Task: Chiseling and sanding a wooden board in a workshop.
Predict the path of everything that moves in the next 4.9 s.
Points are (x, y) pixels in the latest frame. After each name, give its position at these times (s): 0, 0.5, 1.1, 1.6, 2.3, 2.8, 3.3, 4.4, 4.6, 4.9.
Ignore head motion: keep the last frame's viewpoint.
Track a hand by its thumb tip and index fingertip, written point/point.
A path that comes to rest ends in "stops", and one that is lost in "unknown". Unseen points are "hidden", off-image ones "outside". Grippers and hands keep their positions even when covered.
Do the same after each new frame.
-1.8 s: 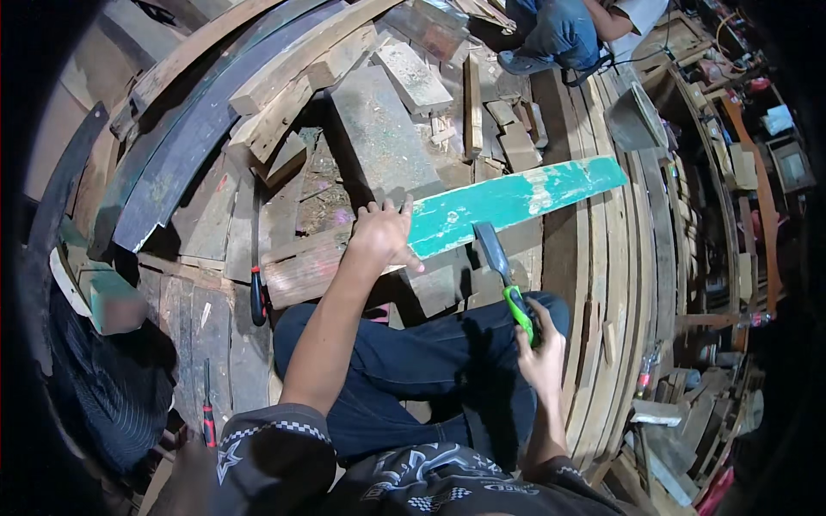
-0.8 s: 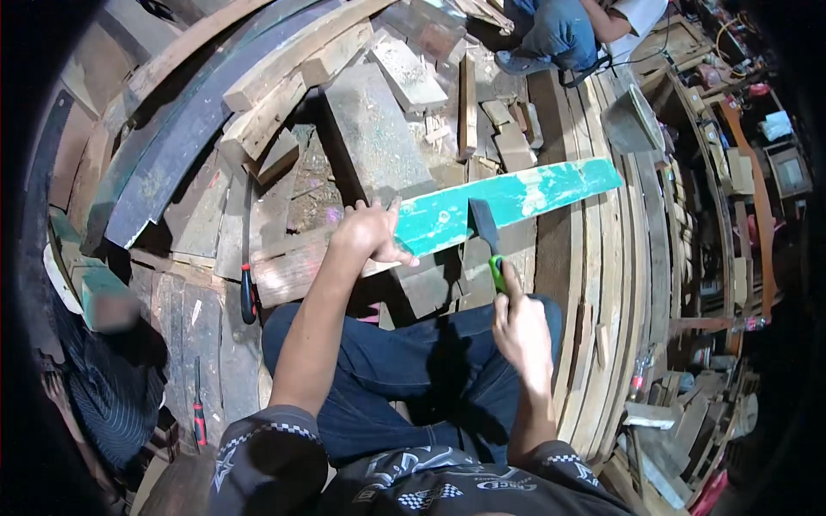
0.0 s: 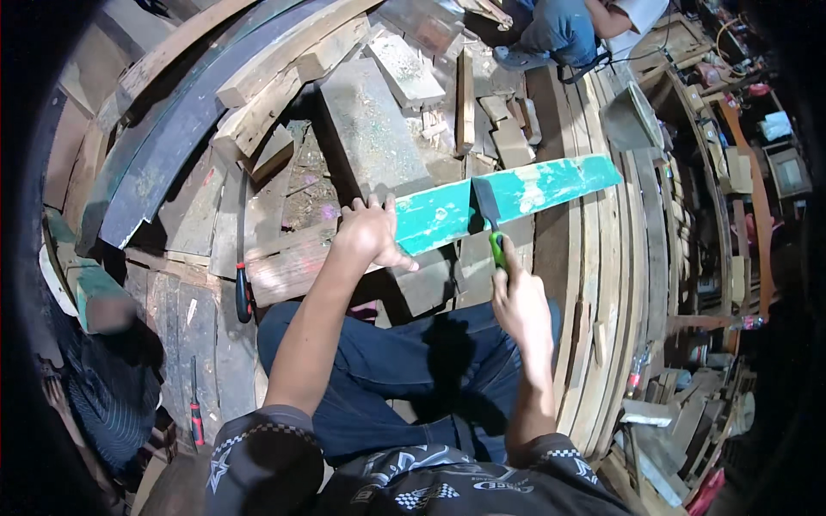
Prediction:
green-handled chisel: (493, 230) (490, 213) (505, 270) (508, 272) (467, 307) (398, 302) (393, 300) (411, 303) (409, 310) (418, 299)
left hand: (412, 273)/(384, 189) (409, 260)/(380, 190) (359, 182)/(344, 174) (367, 173)/(348, 176) (375, 173)/(355, 175) (380, 173)/(365, 173) (378, 172)/(357, 170) (385, 179)/(362, 177) (384, 185)/(363, 184) (383, 185)/(367, 182)
right hand: (498, 268)/(509, 235) (495, 248)/(500, 220) (502, 305)/(519, 273) (508, 297)/(527, 291) (469, 343)/(474, 326) (381, 368)/(398, 354) (373, 371)/(385, 355) (409, 380)/(411, 359) (413, 380)/(414, 360) (417, 375)/(420, 351)

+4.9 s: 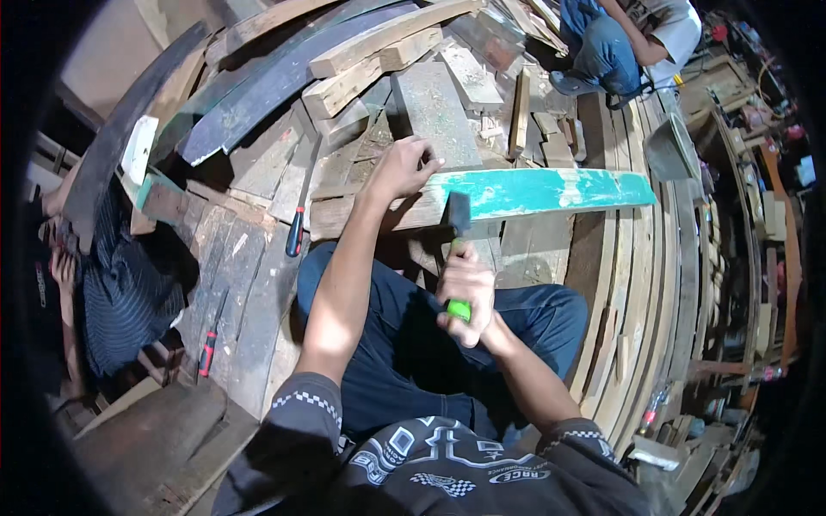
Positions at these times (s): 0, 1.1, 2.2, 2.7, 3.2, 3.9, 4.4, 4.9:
green-handled chisel: (460, 248) (460, 252) (469, 234) (470, 227) (472, 234) (477, 235) (476, 224) (476, 222)
left hand: (442, 157)/(428, 155) (439, 164)/(426, 157) (443, 167)/(427, 158) (443, 173)/(428, 161) (442, 169)/(426, 160) (440, 170)/(427, 161) (442, 175)/(425, 164) (439, 169)/(423, 157)
right hand: (446, 321)/(453, 299) (451, 315)/(453, 298) (457, 297)/(460, 275) (455, 296)/(459, 276) (457, 298)/(464, 277) (460, 296)/(466, 275) (455, 285)/(463, 263) (451, 286)/(461, 267)

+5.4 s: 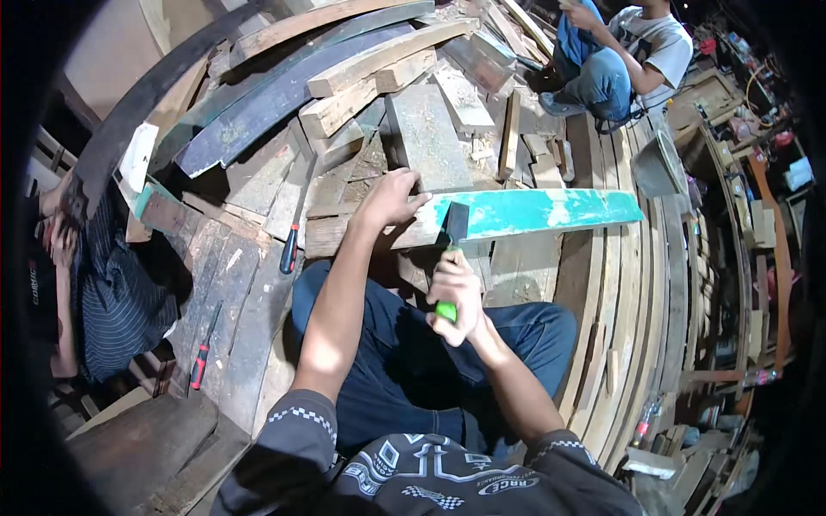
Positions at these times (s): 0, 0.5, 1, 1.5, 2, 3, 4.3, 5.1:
green-handled chisel: (450, 254) (475, 238) (462, 253) (470, 236) (471, 257) (471, 259) (473, 237) (453, 236)
right hand: (438, 313)/(440, 293) (455, 304)/(460, 283) (449, 312)/(456, 290) (448, 295)/(453, 275) (457, 318)/(462, 299) (475, 299)/(458, 292) (460, 285)/(457, 276) (451, 282)/(454, 277)

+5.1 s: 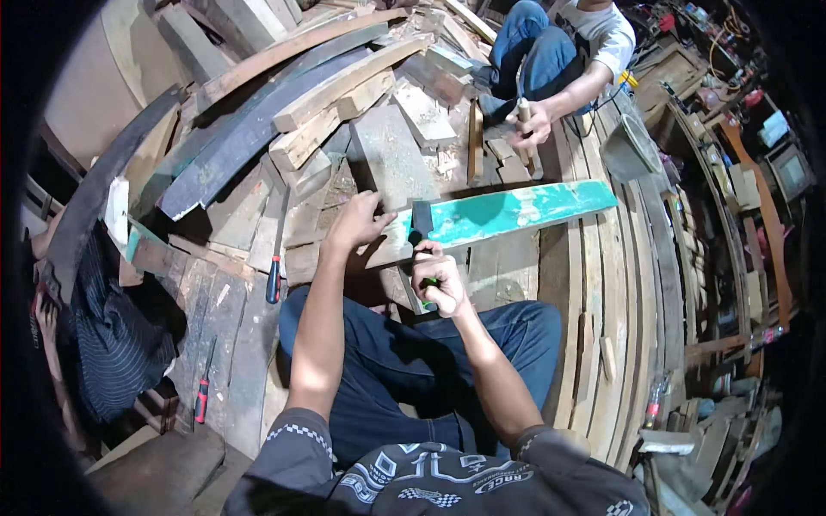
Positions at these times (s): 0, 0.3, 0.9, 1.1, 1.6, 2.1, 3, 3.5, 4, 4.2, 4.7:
green-handled chisel: (423, 250) (462, 225) (527, 181) (531, 144) (504, 6) hidden hidden hidden hidden hidden hidden
long wooden sanding block: (585, 353) (585, 353) (585, 353) (581, 349) (573, 338) (567, 331) (596, 303) (484, 227) (437, 247) (450, 239) (453, 231)
left hand: (393, 213)/(380, 201) (392, 212)/(379, 201) (394, 204)/(379, 198) (380, 212)/(369, 205) (398, 216)/(382, 208) (358, 206)/(347, 198) (376, 204)/(363, 198) (386, 200)/(373, 195) stops
right hand: (424, 293)/(428, 288) (461, 245)/(459, 240) (531, 188)/(521, 188) (544, 182)/(534, 172) (595, 306)/(592, 305) (561, 358)/(576, 356) (592, 321)/(594, 320) (477, 252)/(491, 245) (468, 271)/(480, 258) (461, 273)/(474, 261) (470, 259)/(481, 246)

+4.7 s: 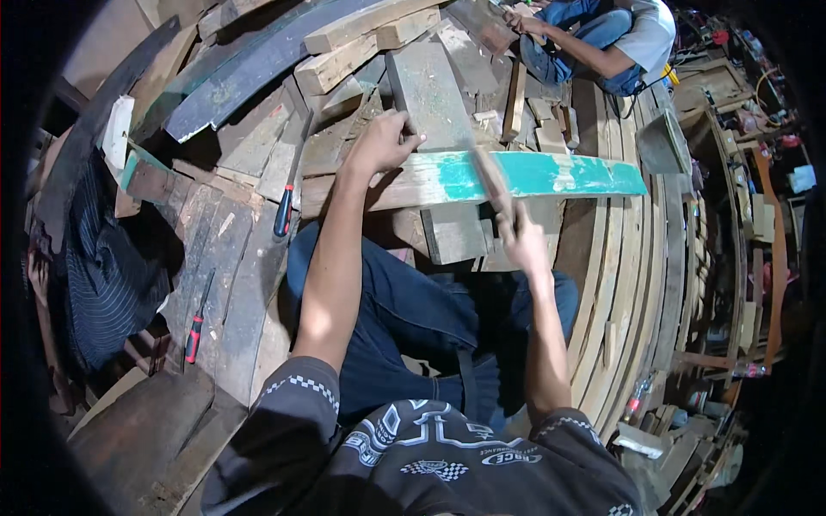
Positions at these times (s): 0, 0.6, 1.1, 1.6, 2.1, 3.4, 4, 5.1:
long wooden sanding block: (493, 183) (485, 190) (489, 192) (469, 188) (472, 195) (467, 194) (435, 191) (496, 193)
left hand: (422, 135)/(405, 129) (420, 136)/(406, 130) (421, 138)/(404, 132) (425, 135)/(407, 128) (426, 137)/(408, 127) (422, 136)/(406, 128) (417, 131)/(400, 126) (402, 131)/(387, 127)
right hand: (499, 215)/(511, 204) (494, 220)/(508, 209) (486, 225)/(503, 211) (484, 222)/(500, 220) (472, 226)/(492, 227) (471, 225)/(488, 229) (447, 225)/(464, 221) (506, 209)/(521, 211)

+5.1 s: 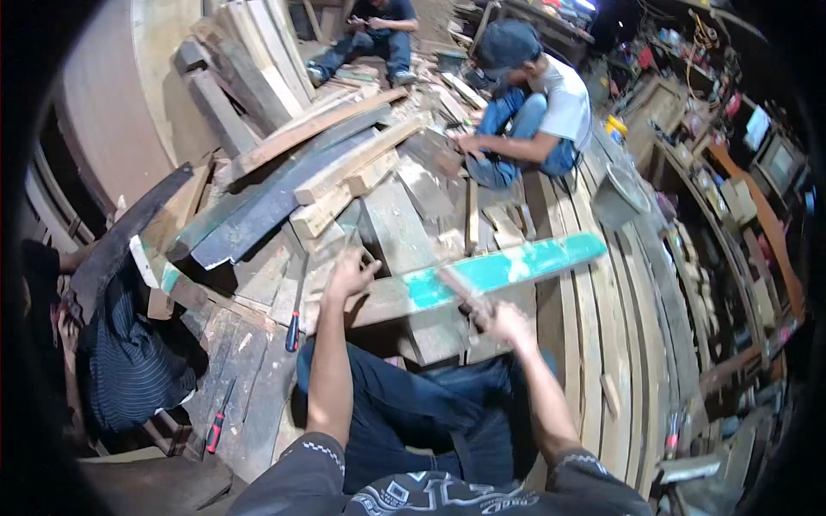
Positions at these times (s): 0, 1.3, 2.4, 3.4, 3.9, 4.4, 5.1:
long wooden sanding block: (466, 295) (491, 287) (500, 291) (497, 288) (493, 288) (496, 288) (499, 280)
left hand: (384, 259)/(372, 257) (395, 273)/(385, 270) (405, 279)/(391, 270) (446, 298)/(446, 274) (445, 295)/(439, 274) (446, 293)/(443, 271) (421, 269)/(407, 245)
right hand: (480, 307)/(495, 307) (496, 307)/(504, 308) (502, 308)/(513, 319) (500, 307)/(509, 317) (498, 307)/(506, 311) (499, 306)/(507, 314) (500, 300)/(517, 263)

